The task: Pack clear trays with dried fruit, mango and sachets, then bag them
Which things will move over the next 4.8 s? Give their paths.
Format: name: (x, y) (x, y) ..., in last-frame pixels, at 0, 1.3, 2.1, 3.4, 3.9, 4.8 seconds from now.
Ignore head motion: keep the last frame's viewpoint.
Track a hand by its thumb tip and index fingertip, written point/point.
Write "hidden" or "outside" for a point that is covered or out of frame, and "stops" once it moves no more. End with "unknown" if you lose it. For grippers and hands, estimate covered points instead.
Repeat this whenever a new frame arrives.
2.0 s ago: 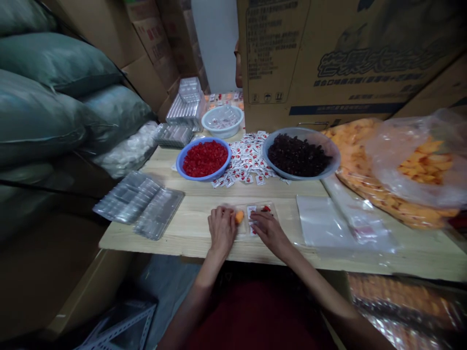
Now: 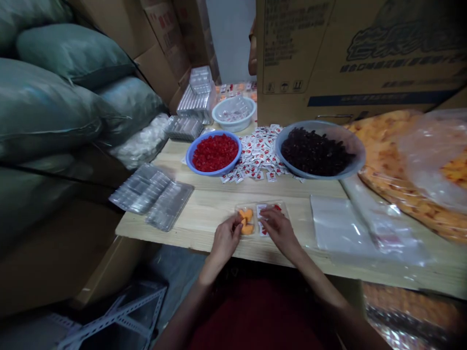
clear compartment tray: (261, 220) (261, 220) (261, 220) (261, 220) (261, 220) (266, 233)
clear plastic tray lid: hidden hidden (171, 202) (250, 225) (260, 219) (266, 234)
orange mango pieces: (247, 227) (242, 227) (242, 227) (242, 227) (243, 222) (246, 236)
left hand: (240, 223)/(243, 223) (242, 212)/(242, 197) (184, 203)/(180, 208) (216, 217)/(219, 207) (236, 208)/(235, 200) (243, 220)/(242, 216)
right hand: (261, 221)/(258, 217) (280, 211)/(266, 207) (267, 230)/(268, 203) (281, 224)/(278, 212) (281, 211)/(282, 203) (294, 230)/(290, 222)

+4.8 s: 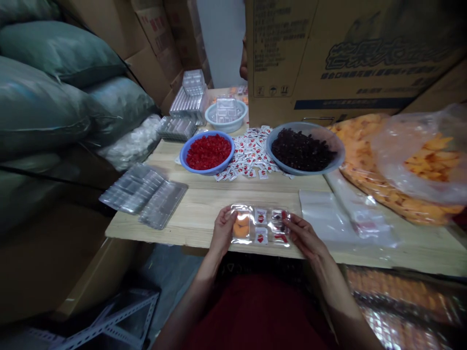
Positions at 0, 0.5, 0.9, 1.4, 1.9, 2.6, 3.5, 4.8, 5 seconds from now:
clear compartment tray: (260, 227) (255, 219) (248, 217) (281, 209) (298, 230) (305, 230) (327, 228) (317, 233) (315, 232)
clear plastic tray lid: (260, 226) (255, 219) (248, 217) (281, 209) (298, 230) (305, 230) (327, 229) (318, 234) (315, 232)
clear plastic bag: (323, 218) (323, 210) (322, 213) (324, 214) (327, 217) (327, 222) (335, 228) (318, 235) (315, 233)
orange mango pieces: (242, 229) (242, 228) (236, 227) (267, 219) (281, 237) (288, 232) (305, 238) (292, 233) (290, 232)
left hand: (238, 214)/(237, 211) (248, 218)/(247, 213) (240, 218)/(239, 211) (271, 209)/(269, 204) (288, 230)/(282, 220) (300, 233)/(297, 222) (312, 233)/(310, 231) (265, 219)/(262, 207) (271, 223)/(267, 214)
right hand: (286, 220)/(282, 214) (307, 218)/(313, 211) (315, 221)/(313, 224) (315, 215)/(317, 221) (325, 212)/(325, 215) (323, 216)/(322, 219) (314, 246)/(314, 253) (301, 258)/(294, 236) (293, 262)/(286, 238)

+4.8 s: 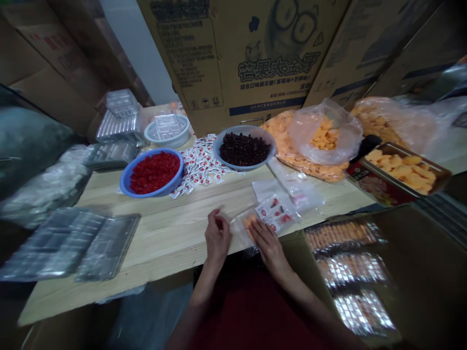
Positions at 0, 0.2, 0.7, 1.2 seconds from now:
clear compartment tray: (269, 216) (268, 215) (268, 219) (278, 235)
clear plastic tray lid: (269, 216) (268, 215) (268, 219) (278, 235)
clear plastic bag: (266, 217) (265, 216) (265, 220) (277, 234)
left hand: (225, 220)/(220, 210) (231, 222)/(227, 215) (235, 224)/(233, 235) (229, 225)/(229, 226)
right hand: (263, 243)/(251, 226) (259, 249)/(246, 230) (238, 258)/(241, 229) (294, 256)/(282, 237)

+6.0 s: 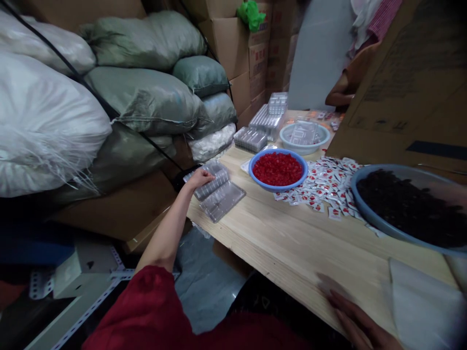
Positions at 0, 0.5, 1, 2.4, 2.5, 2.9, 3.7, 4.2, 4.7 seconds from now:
clear compartment tray: (209, 179) (209, 179) (214, 177) (314, 259) stops
dark dried fruit piece: hidden hidden hidden hidden hidden (426, 230) (353, 261) (355, 259) (357, 258)
left hand: (216, 178)/(210, 182) (213, 179)/(211, 181) (205, 170)/(206, 170) (284, 180)/(280, 181) (285, 179)/(280, 176) (285, 171)/(282, 173) (289, 168)/(286, 166) (353, 266)/(352, 269) (317, 195)/(318, 196)

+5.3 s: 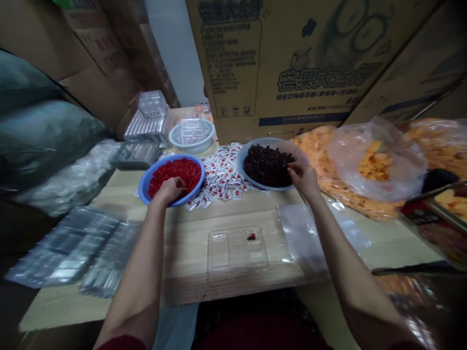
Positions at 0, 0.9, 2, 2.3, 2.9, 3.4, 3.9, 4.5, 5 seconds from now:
dark dried fruit piece: hidden (278, 168) (267, 175) (290, 193) (254, 239) stops
red dried fruit piece: hidden hidden hidden hidden hidden (181, 185) (235, 220) (262, 253) (262, 253)
left hand: (184, 190)/(185, 187) (257, 248)/(258, 249) (266, 181)/(267, 177) (268, 171)/(266, 170) (188, 182)/(185, 176) (184, 184)/(184, 183) (231, 220)/(233, 219) (251, 238)/(255, 231) (229, 197)/(230, 198)
right hand: (288, 169)/(284, 166) (278, 174)/(275, 168) (271, 178)/(268, 173) (287, 195)/(287, 195) (257, 240)/(254, 244) (272, 197)/(266, 197) (274, 205)/(268, 205) (269, 241)/(263, 237) (239, 197)/(236, 198)

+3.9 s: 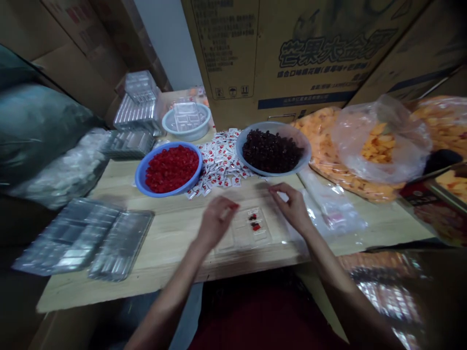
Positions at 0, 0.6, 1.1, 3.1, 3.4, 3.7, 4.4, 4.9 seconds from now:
orange mango pieces: hidden hidden hidden hidden (373, 159) (245, 232) (240, 234) (224, 239)
red dried fruit piece: (236, 207) (263, 238) (263, 238) (263, 238) (263, 238) hidden hidden hidden
left hand: (231, 207)/(234, 206) (252, 224)/(255, 217) (228, 185)/(230, 186) (220, 236)/(222, 229) (237, 226)/(240, 222) (238, 228)/(238, 223) (220, 236)/(220, 236) (224, 241)/(219, 233)
right hand: (274, 192)/(268, 191) (270, 226)/(263, 223) (239, 185)/(235, 186) unknown

